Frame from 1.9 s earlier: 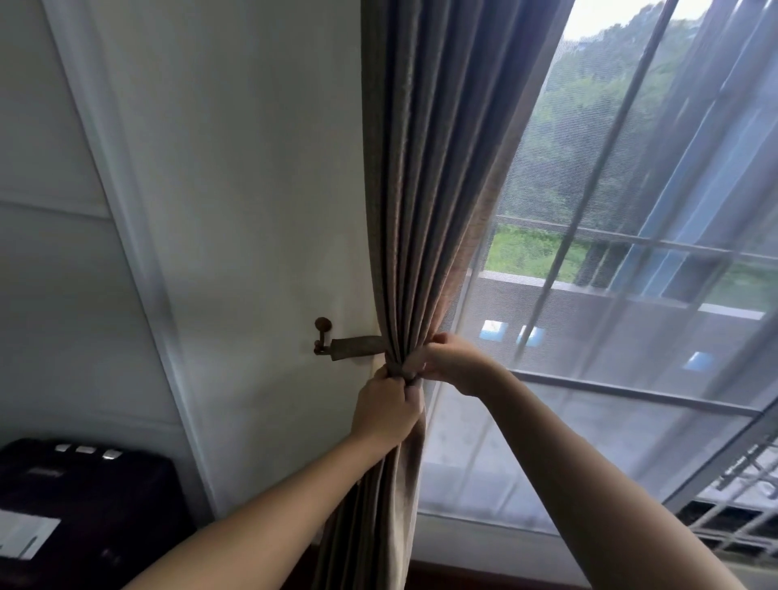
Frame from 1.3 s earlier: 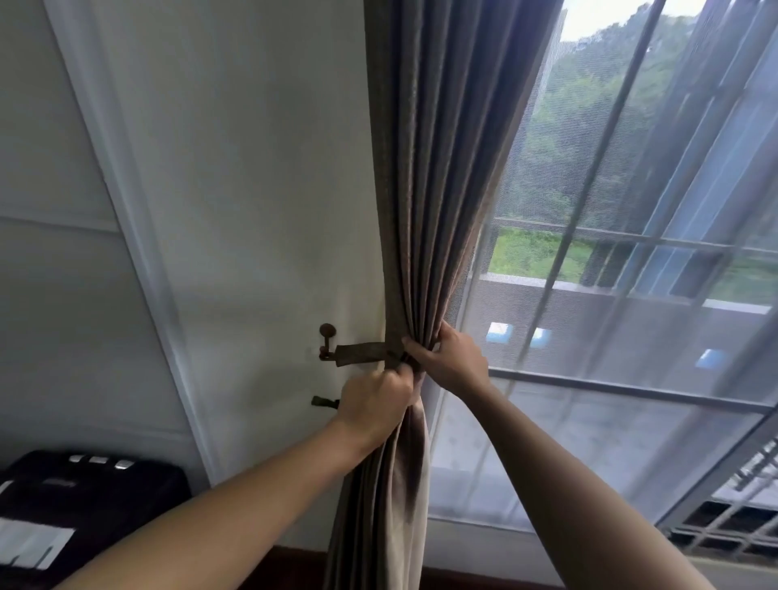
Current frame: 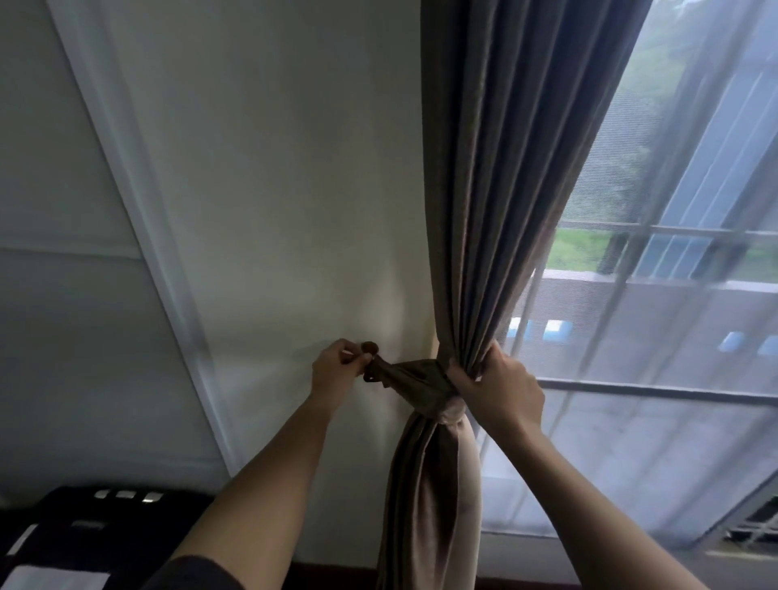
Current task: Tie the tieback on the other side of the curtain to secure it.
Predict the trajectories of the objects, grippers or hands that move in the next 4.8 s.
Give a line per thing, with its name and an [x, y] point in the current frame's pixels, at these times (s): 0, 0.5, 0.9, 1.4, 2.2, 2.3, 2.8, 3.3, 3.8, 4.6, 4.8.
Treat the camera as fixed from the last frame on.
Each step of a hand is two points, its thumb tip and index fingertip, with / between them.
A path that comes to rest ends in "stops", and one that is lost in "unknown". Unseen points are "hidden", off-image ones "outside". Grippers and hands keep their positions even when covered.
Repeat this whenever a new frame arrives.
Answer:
brown pleated curtain: [468, 335] [474, 337] [472, 327] [456, 344] [416, 347] [413, 348] [379, 355] [417, 347] [424, 352] [421, 334] [421, 323]
left hand: [368, 358]/[361, 358] [373, 368]/[371, 371] [375, 360]/[373, 377] [421, 453]/[422, 427] [425, 463]/[407, 445] [429, 457]/[408, 423] [409, 476]/[397, 466] [436, 454]/[417, 454] [437, 459]/[422, 466] [432, 440]/[415, 448] [427, 465]/[411, 456]
right hand: [451, 357]/[476, 351] [451, 355]/[478, 352] [444, 353]/[470, 346] [452, 443]/[463, 407] [489, 429]/[484, 416] [479, 448]/[471, 428] [434, 467]/[406, 436] [448, 437]/[451, 432] [462, 442]/[461, 445] [453, 402]/[449, 411] [477, 454]/[473, 463]

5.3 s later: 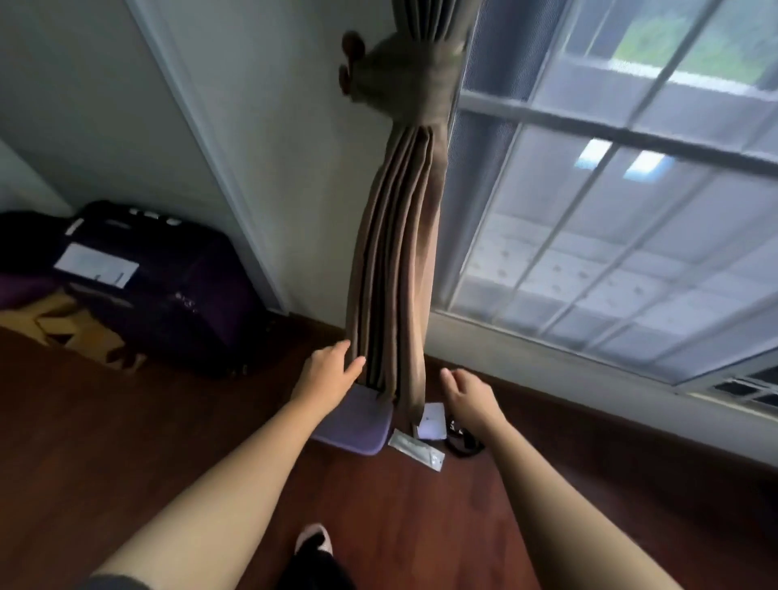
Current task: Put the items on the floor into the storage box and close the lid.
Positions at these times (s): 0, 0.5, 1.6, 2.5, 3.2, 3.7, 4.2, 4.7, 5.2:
purple plastic storage box: [355, 422] [355, 422] [364, 479] [443, 520] stops
purple plastic lid: [355, 418] [355, 418] [364, 474] [445, 513] [447, 513] [518, 503] [541, 500] [538, 495] [529, 503]
left hand: [360, 364]/[346, 347] [318, 421]/[305, 415] [324, 465]/[319, 457] [407, 495]/[394, 480] [415, 486]/[407, 483] [461, 462]/[449, 471] [459, 493]/[459, 470] [457, 485]/[455, 476] [446, 453]/[443, 424]
right hand: [443, 380]/[445, 401] [390, 440]/[403, 433] [413, 482]/[428, 465] [496, 528]/[506, 520] [495, 523]/[502, 514] [562, 535]/[561, 534] [568, 538]/[582, 545] [565, 544]/[585, 564] [486, 515]/[506, 499]

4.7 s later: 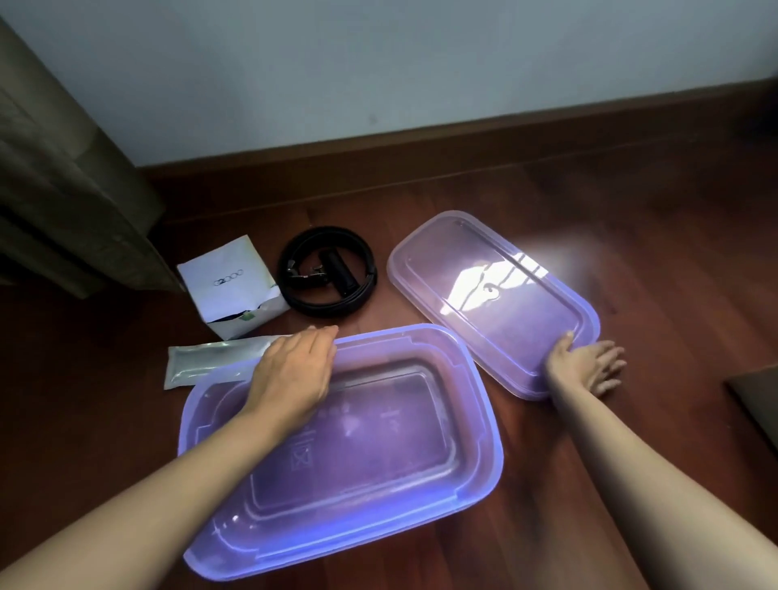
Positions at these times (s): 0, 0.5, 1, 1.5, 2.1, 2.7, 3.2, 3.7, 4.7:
small white cardboard box: [232, 286] [232, 286] [224, 273] [295, 434] [256, 435] stops
coiled black belt: [326, 273] [326, 273] [326, 273] [326, 273] [326, 273] [323, 272] [328, 254] [400, 418] [393, 418]
left hand: [330, 354]/[326, 345] [282, 308]/[245, 256] [237, 298]/[233, 252] [258, 473]/[293, 428] [298, 472]/[279, 409] [311, 321]/[303, 267] [307, 302]/[318, 285] [335, 463]/[341, 457] [361, 392]/[369, 365]
right hand: [574, 333]/[617, 344] [419, 371]/[441, 314] [452, 375]/[443, 318] [453, 376]/[444, 319] [456, 376]/[444, 326] [452, 370]/[444, 326] [448, 363]/[437, 329] [450, 350]/[430, 340] [452, 348]/[431, 341]

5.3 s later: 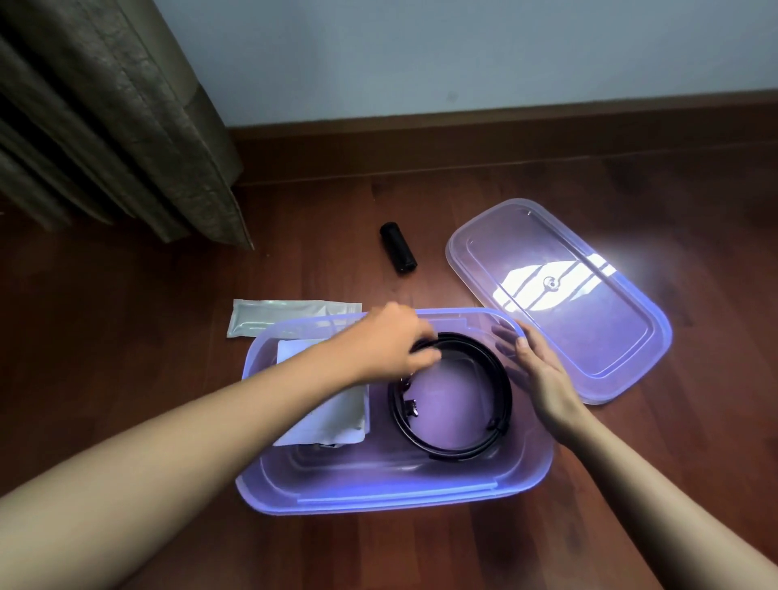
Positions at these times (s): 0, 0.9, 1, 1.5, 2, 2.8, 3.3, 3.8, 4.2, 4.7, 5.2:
long silvery plastic packet: [294, 319] [343, 259] [360, 297] [388, 404] [378, 377] [372, 402] stops
small black cylinder: [397, 247] [397, 247] [397, 247] [397, 247] [397, 247] [397, 247] [397, 247] [397, 240] [455, 261] [459, 385] [453, 390]
left hand: [430, 339]/[425, 331] [320, 304]/[325, 281] [341, 345]/[348, 319] [401, 398]/[401, 382] [378, 375]/[365, 373] [393, 391]/[365, 349] [380, 247]/[373, 226] [396, 263]/[399, 256] [444, 295]/[448, 279] [426, 411]/[432, 413] [404, 319]/[389, 280]
right hand: [513, 337]/[494, 324] [513, 331]/[493, 318] [513, 332]/[494, 321] [514, 335]/[496, 324] [513, 335]/[494, 323] [512, 334]/[493, 322] [512, 335]/[493, 322] [508, 337]/[491, 322] [507, 335]/[491, 323] [505, 335]/[488, 327] [597, 341]/[653, 369]

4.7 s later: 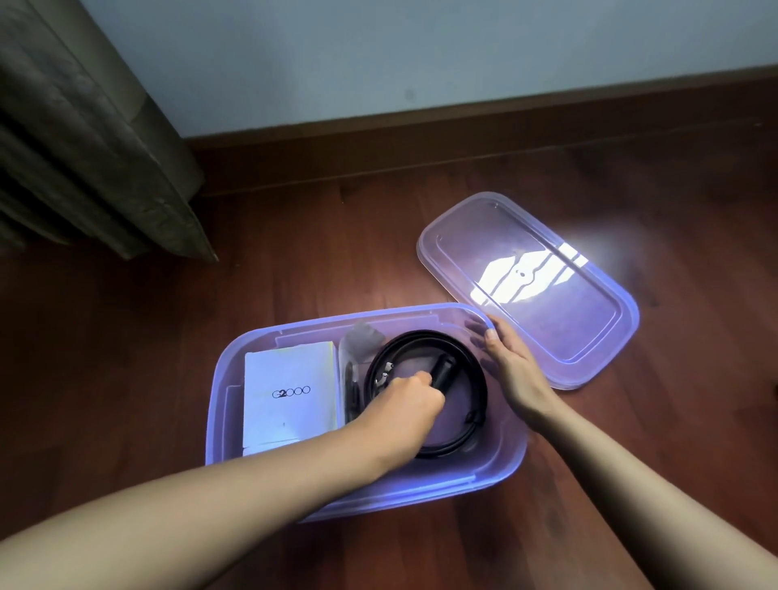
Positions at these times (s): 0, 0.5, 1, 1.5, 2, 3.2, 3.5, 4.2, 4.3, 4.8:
purple plastic storage box: [365, 411] [365, 411] [365, 411] [365, 411] [365, 411] [367, 419] [368, 424] [233, 418] [167, 425] outside
purple plastic lid: [528, 285] [524, 285] [526, 284] [529, 265] [397, 271] [370, 393] [370, 398] [246, 390] [186, 397] outside
small white cardboard box: [291, 398] [291, 398] [291, 398] [291, 398] [291, 398] [291, 398] [291, 398] [143, 412] [71, 428] outside
coiled black belt: [425, 393] [425, 393] [425, 393] [425, 393] [425, 393] [425, 393] [425, 393] [304, 378] [245, 380] outside
long silvery plastic packet: [353, 392] [353, 392] [353, 392] [353, 392] [353, 392] [353, 392] [353, 392] [228, 402] [168, 413] outside
small black cylinder: [439, 381] [433, 386] [433, 386] [433, 386] [433, 386] [433, 386] [433, 386] [319, 379] [266, 381] outside
left hand: [407, 409]/[413, 410] [377, 319]/[361, 280] [380, 329]/[360, 291] [373, 308]/[352, 279] [227, 235]/[279, 241] [224, 406]/[223, 390] [233, 406]/[236, 432] [85, 436]/[101, 444] outside/[19, 462] outside
right hand: [480, 327]/[462, 320] [573, 326]/[628, 349] [591, 328]/[633, 347] [610, 297]/[645, 303] [527, 279]/[531, 265] [497, 349]/[478, 357] [490, 349]/[487, 382] [344, 387]/[362, 354] [275, 399]/[292, 358] outside/[2, 338]

